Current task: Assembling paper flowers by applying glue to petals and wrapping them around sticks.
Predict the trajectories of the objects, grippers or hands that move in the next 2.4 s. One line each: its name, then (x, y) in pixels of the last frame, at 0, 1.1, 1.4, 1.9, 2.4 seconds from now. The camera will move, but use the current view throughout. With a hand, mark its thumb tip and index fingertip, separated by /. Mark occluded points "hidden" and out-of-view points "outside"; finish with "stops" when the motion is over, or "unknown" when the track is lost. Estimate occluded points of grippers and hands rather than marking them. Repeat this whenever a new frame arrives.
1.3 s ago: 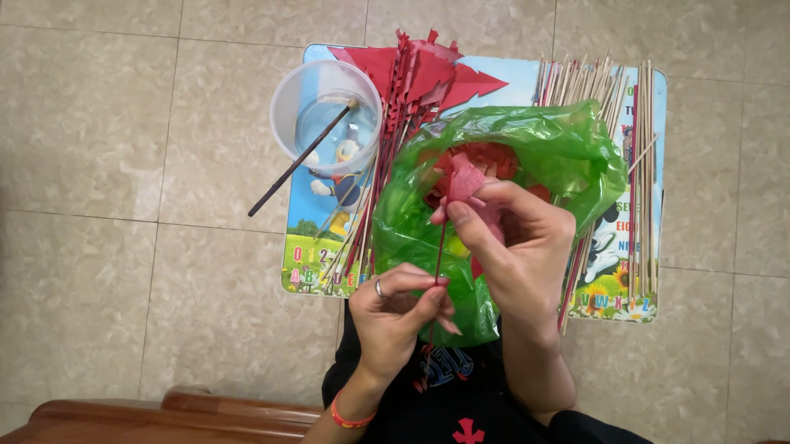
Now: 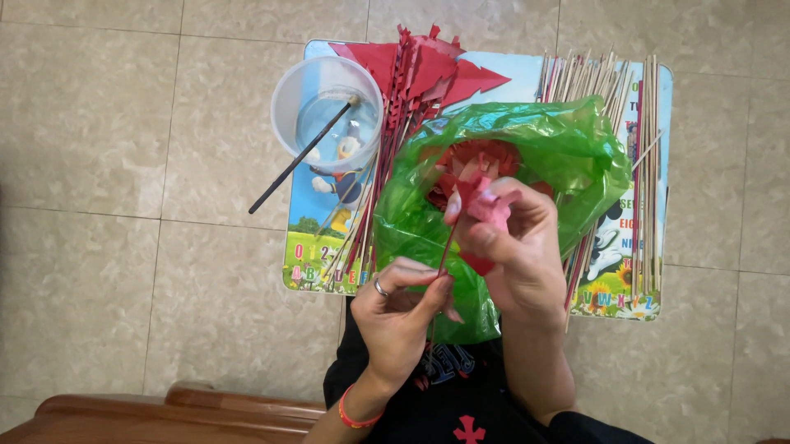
red stick with red paper flower: (456, 222) (439, 194) (436, 186) (437, 189) (443, 189)
crumpled pink cloth: (489, 212) (474, 196) (469, 192) (467, 198) (468, 200)
left hand: (445, 280)/(439, 278) (425, 269)/(433, 250) (415, 264)/(430, 244) (424, 268)/(430, 252) (425, 269)/(435, 254)
right hand: (477, 229)/(481, 207) (472, 211)/(493, 172) (471, 215)/(494, 175) (469, 220)/(494, 176) (467, 224)/(494, 179)

